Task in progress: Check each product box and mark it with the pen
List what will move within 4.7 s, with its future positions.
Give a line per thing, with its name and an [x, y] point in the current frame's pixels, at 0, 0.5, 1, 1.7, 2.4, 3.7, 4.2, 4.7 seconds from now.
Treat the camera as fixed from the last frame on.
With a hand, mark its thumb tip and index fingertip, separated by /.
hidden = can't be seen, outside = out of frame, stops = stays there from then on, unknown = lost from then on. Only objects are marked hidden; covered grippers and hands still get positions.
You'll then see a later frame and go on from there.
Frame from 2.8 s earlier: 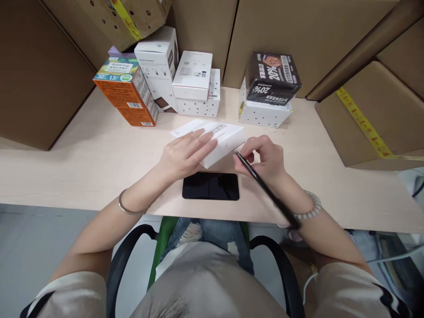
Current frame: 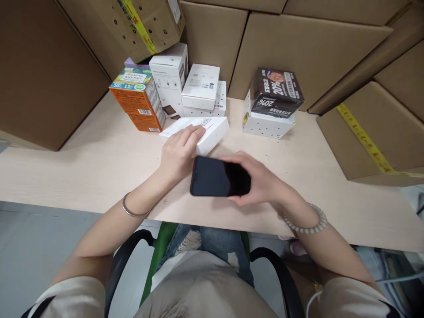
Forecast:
black smartphone: [221, 178] [213, 192] [218, 194] stops
white power bank box: [200, 133] [213, 142] [225, 145] [285, 79] stops
white power bank box with red edge: [201, 86] [201, 86] [201, 86] [201, 86] [201, 86] [209, 121] [222, 120] [218, 151]
left hand: [195, 146]/[205, 130] [205, 157]/[218, 144] [222, 177]/[227, 181] [215, 160]/[221, 157] [220, 164]/[223, 158] [209, 149]/[199, 127] [215, 172]/[214, 126] [212, 161]/[204, 141]
right hand: [229, 194]/[220, 163] [224, 205]/[210, 181] [248, 164]/[239, 181] [308, 83]/[296, 99] [221, 121]/[223, 113] [207, 171]/[229, 125] [213, 176]/[239, 123] [224, 158]/[244, 119]

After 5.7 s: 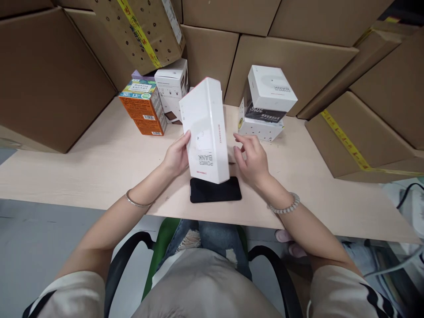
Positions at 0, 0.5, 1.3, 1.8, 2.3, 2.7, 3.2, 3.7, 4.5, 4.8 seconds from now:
black pen: [231, 163] [220, 162] [295, 174] [278, 179] [245, 199] [213, 169] [211, 164] stops
black smartphone: [215, 190] [215, 190] [215, 190] [215, 190] [215, 190] [215, 190] [214, 190] [209, 188] [247, 140] [245, 141]
white power bank box with red edge: [205, 131] [201, 135] [216, 153] [217, 153] [211, 142] [209, 138] [202, 127] [206, 130] [206, 138] [205, 138]
left hand: [192, 130]/[199, 129] [188, 128]/[194, 129] [211, 164]/[215, 145] [212, 164]/[220, 151] [208, 154]/[211, 136] [206, 151]/[205, 131] [202, 145]/[192, 122] [197, 143]/[208, 135] [200, 147]/[211, 126] [195, 146]/[211, 127]
right hand: [237, 147]/[231, 134] [229, 161]/[229, 165] [244, 162]/[246, 168] [235, 167]/[240, 174] [233, 168]/[228, 173] [237, 165]/[234, 169] [221, 204]/[216, 178] [220, 195]/[210, 179] [231, 170]/[260, 132] [230, 172]/[257, 134]

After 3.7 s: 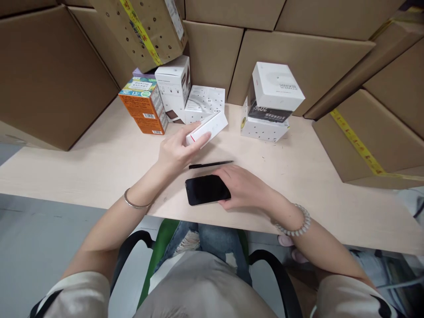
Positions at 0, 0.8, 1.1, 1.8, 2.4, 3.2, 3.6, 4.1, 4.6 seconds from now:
black smartphone: [209, 189] [248, 141] [247, 141] [208, 189] stops
white power bank box with red edge: [206, 129] [205, 138] [205, 137] [205, 137] [212, 143] [281, 73] [285, 75] stops
white Super Meal avocado box: [205, 102] [205, 102] [205, 102] [205, 102] [205, 102] [205, 102] [202, 105] [207, 105] [211, 120]
left hand: [196, 143]/[208, 134] [200, 147]/[210, 125] [195, 146]/[211, 126] [200, 148]/[206, 131] [212, 167]/[218, 160] [205, 161]/[201, 135] [196, 144]/[193, 129] [188, 135]/[178, 125] [203, 140]/[184, 116]
right hand: [220, 197]/[210, 180] [231, 172]/[263, 132] [230, 174]/[259, 134] [215, 201]/[207, 179] [232, 167]/[222, 157] [276, 109]/[290, 76] [210, 128]/[211, 103] [209, 146]/[211, 126] [215, 149]/[226, 122]

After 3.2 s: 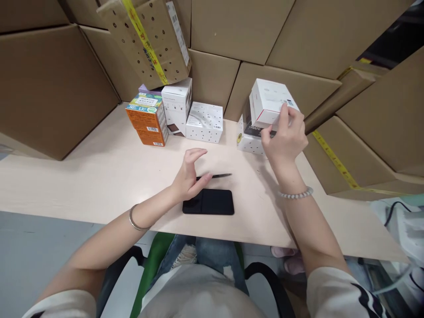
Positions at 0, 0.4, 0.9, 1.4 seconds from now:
white Super Meal avocado box: [205, 122] [203, 122] [207, 122] [212, 136]
left hand: [209, 176]/[207, 152] [200, 159]/[198, 145] [190, 149]/[181, 139] [204, 154]/[186, 131]
right hand: [269, 129]/[281, 104] [210, 142]/[211, 120] [208, 159]/[211, 140] [215, 162]/[224, 137]

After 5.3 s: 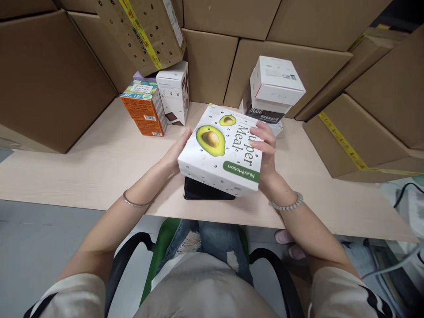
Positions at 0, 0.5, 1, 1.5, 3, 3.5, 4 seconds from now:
black pen: hidden hidden hidden hidden [250, 169] [251, 167] [215, 162]
white Super Meal avocado box: [222, 148] [223, 145] [224, 143] [216, 133] [223, 137] [222, 135] [198, 119]
left hand: [192, 126]/[205, 132] [208, 141]/[201, 120] [205, 141]/[199, 120] [198, 132]/[197, 127] [215, 150]/[200, 138] [208, 151]/[196, 134] [195, 134]/[177, 120]
right hand: [233, 152]/[243, 139] [233, 149]/[231, 129] [236, 146]/[228, 138] [236, 152]/[226, 150] [212, 162]/[218, 163] [214, 166]/[218, 168] [234, 165]/[229, 166]

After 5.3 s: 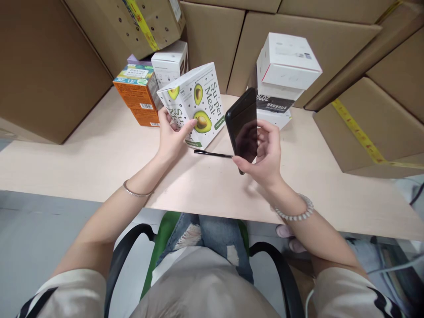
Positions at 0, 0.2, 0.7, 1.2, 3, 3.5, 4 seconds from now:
black smartphone: [242, 129] [242, 129] [224, 144] [209, 177] [211, 180] stops
white Super Meal avocado box: [195, 104] [195, 105] [195, 103] [219, 96] [244, 62] stops
patterned cardboard box with yellow tape: [141, 24] [141, 24] [141, 24] hidden outside hidden [257, 110]
left hand: [193, 124]/[174, 108] [193, 125]/[174, 107] [195, 126]/[175, 108] [230, 130]/[216, 86] outside/[111, 9] [190, 110]/[196, 100] [186, 142]/[195, 146]
right hand: [231, 159]/[252, 122] [228, 159]/[253, 121] [221, 169]/[229, 132] [216, 190]/[210, 170] unknown

